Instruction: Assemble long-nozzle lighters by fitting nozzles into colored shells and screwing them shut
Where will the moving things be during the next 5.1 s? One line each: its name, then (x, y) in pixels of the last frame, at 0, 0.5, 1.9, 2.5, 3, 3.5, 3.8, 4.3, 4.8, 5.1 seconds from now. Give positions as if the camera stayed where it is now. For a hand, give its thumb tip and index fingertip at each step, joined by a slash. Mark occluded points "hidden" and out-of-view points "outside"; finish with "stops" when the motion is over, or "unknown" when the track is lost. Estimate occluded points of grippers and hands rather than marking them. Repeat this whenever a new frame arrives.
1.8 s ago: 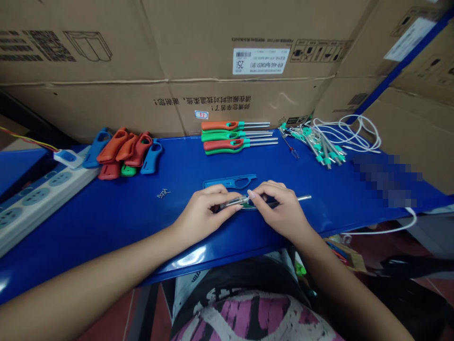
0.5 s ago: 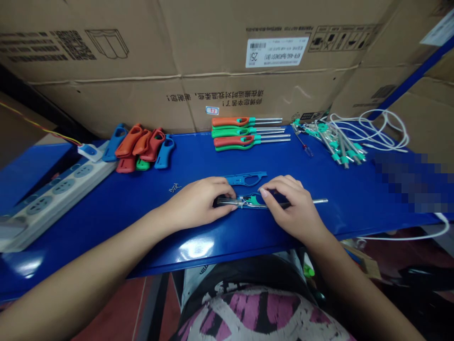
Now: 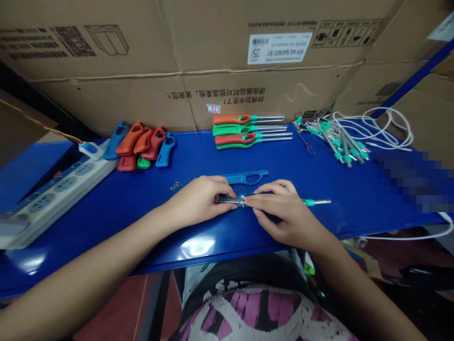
open blue lighter body with metal nozzle: (248, 202) (248, 201) (261, 199) stops
left hand: (235, 205)/(238, 202) (235, 203)/(235, 202) (244, 207)/(254, 205) stops
right hand: (257, 210)/(243, 206) (257, 213)/(237, 205) (274, 201)/(273, 199) (280, 199)/(278, 204) (279, 201)/(275, 204) (270, 199)/(271, 201) (270, 200)/(269, 203) (270, 203)/(268, 203) (269, 207)/(264, 205) (269, 208)/(263, 206)

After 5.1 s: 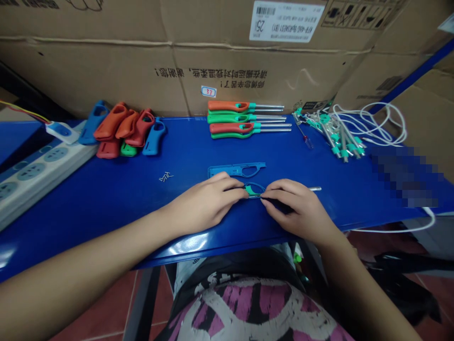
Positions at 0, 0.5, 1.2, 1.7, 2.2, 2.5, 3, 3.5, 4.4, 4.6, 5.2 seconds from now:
blue lighter shell cover: (237, 170) (237, 170) (236, 170) (238, 164) (247, 178) (246, 180) (243, 187) (243, 188) (244, 185) (245, 187) (249, 190)
left hand: (237, 201)/(250, 199) (237, 200)/(249, 199) (220, 176)/(226, 170) (219, 171)/(225, 165) (227, 175)/(231, 170) (234, 188)/(234, 177) (230, 199)/(225, 187) (230, 199)/(227, 186) (232, 195)/(232, 185) (236, 195)/(233, 187) (243, 199)/(240, 189)
right hand: (265, 202)/(259, 200) (265, 202)/(260, 200) (283, 186)/(273, 175) (278, 186)/(274, 169) (271, 187)/(275, 180) (268, 189)/(271, 184) (264, 193)/(265, 186) (263, 194)/(267, 188) (264, 191)/(266, 187) (264, 194)/(268, 190) (263, 196)/(265, 192)

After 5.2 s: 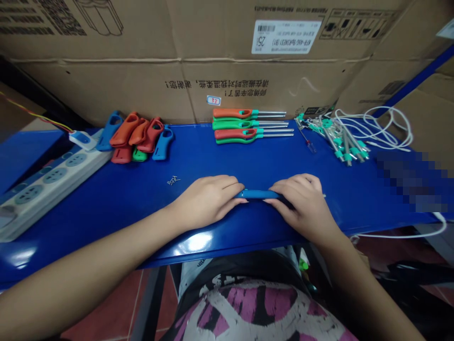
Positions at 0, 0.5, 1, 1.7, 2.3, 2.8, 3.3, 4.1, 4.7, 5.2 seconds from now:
open blue lighter body with metal nozzle: (259, 196) (260, 194) (258, 200) (261, 196) (253, 184) (258, 199) (261, 195) (268, 196) (257, 200) (258, 199)
blue lighter shell cover: (253, 193) (252, 192) (251, 198) (252, 193) (244, 183) (247, 198) (250, 192) (257, 196) (252, 199) (254, 198)
small screwdriver with purple and red handle: (309, 143) (309, 143) (309, 143) (309, 143) (309, 143) (309, 143) (309, 143) (296, 119) (184, 167) (194, 159)
green nozzle collar: hidden hidden hidden hidden (294, 184) (275, 200) (277, 191) (282, 189) hidden hidden
left hand: (247, 202)/(244, 192) (243, 201)/(248, 180) (250, 211)/(248, 194) (242, 201)/(247, 188) (235, 190)/(239, 178) (244, 204)/(248, 198) (244, 201)/(249, 187) (237, 210)/(251, 194) (241, 213)/(252, 197) (243, 213)/(251, 199)
right hand: (266, 199)/(268, 195) (269, 197)/(265, 184) (269, 204)/(260, 193) (274, 195)/(269, 191) (294, 188)/(290, 181) (275, 202)/(269, 199) (276, 192)/(277, 192) (297, 117)/(294, 124) (190, 161)/(192, 164) (200, 150)/(203, 155)

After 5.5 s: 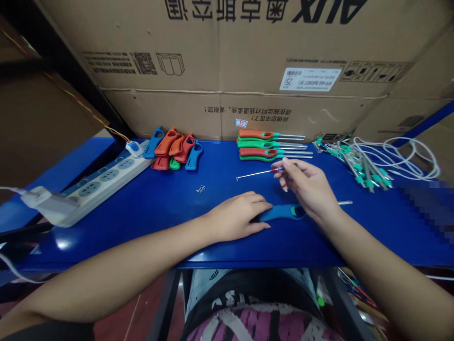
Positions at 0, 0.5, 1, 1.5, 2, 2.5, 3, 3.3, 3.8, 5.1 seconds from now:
open blue lighter body with metal nozzle: (289, 213) (295, 211) (295, 211) (295, 211) (295, 211) (295, 211) (295, 211) (295, 211) (290, 211) (278, 214)
small screwdriver with purple and red handle: (277, 170) (298, 173) (300, 176) (299, 183) (298, 185) (297, 186) (301, 185) (297, 186) (294, 184) (279, 190)
tiny metal screw: (237, 179) (260, 181) (263, 189) (263, 199) (264, 201) (263, 201) (265, 197) (266, 200) (270, 206) hidden
left hand: (270, 227)/(275, 212) (267, 190)/(262, 181) (265, 191)/(263, 191) (267, 203)/(264, 202) (264, 204)/(262, 204) (266, 206)/(263, 202) (263, 200)/(264, 199) (265, 203)/(267, 204) (271, 214)/(272, 206) (265, 222)/(271, 210)
right hand: (281, 160)/(274, 166) (306, 159)/(298, 168) (307, 161)/(300, 171) (309, 167)/(299, 179) (308, 170)/(298, 182) (304, 174)/(297, 183) (312, 170)/(301, 180) (299, 177)/(302, 165) (290, 185)/(296, 157) (267, 198)/(261, 179)

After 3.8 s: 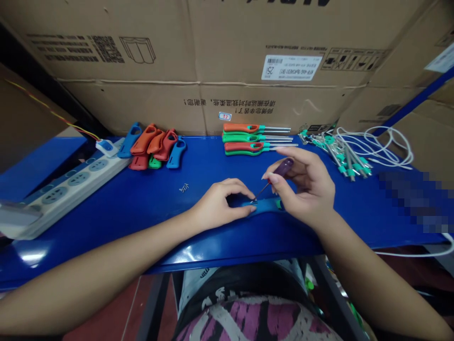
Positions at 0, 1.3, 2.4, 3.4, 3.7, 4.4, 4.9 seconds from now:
open blue lighter body with metal nozzle: (273, 206) (262, 210) (263, 209) (255, 209) (253, 209) (263, 206) (264, 207)
blue lighter shell cover: (266, 205) (256, 208) (257, 208) (251, 208) (249, 208) (257, 206) (258, 206)
small screwdriver with purple and red handle: (273, 179) (260, 185) (255, 184) hidden hidden (250, 190) (252, 192)
left hand: (255, 210)/(257, 201) (251, 218)/(256, 206) stops
right hand: (270, 179)/(275, 150) (249, 194)/(242, 175) (249, 187)/(242, 176) (232, 197)/(227, 188) (242, 193)/(226, 183) (256, 185)/(238, 179) (257, 186)/(241, 179)

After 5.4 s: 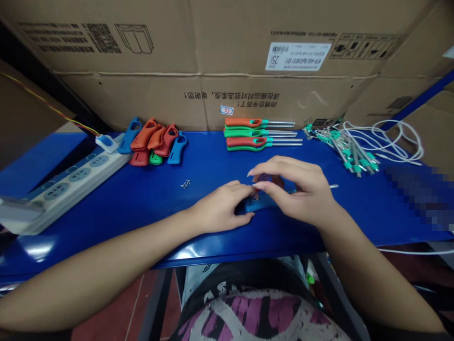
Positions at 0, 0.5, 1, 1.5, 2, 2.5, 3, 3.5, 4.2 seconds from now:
open blue lighter body with metal nozzle: (268, 203) (268, 203) (266, 203) (260, 205) (265, 203) (264, 203) stops
right hand: (259, 183)/(251, 178) (259, 183)/(251, 179) (255, 182)/(248, 172) (256, 190)/(242, 180) (261, 187)/(240, 176) (259, 185)/(239, 175) (255, 189)/(236, 181) (255, 184)/(245, 182) (256, 183)/(238, 177)

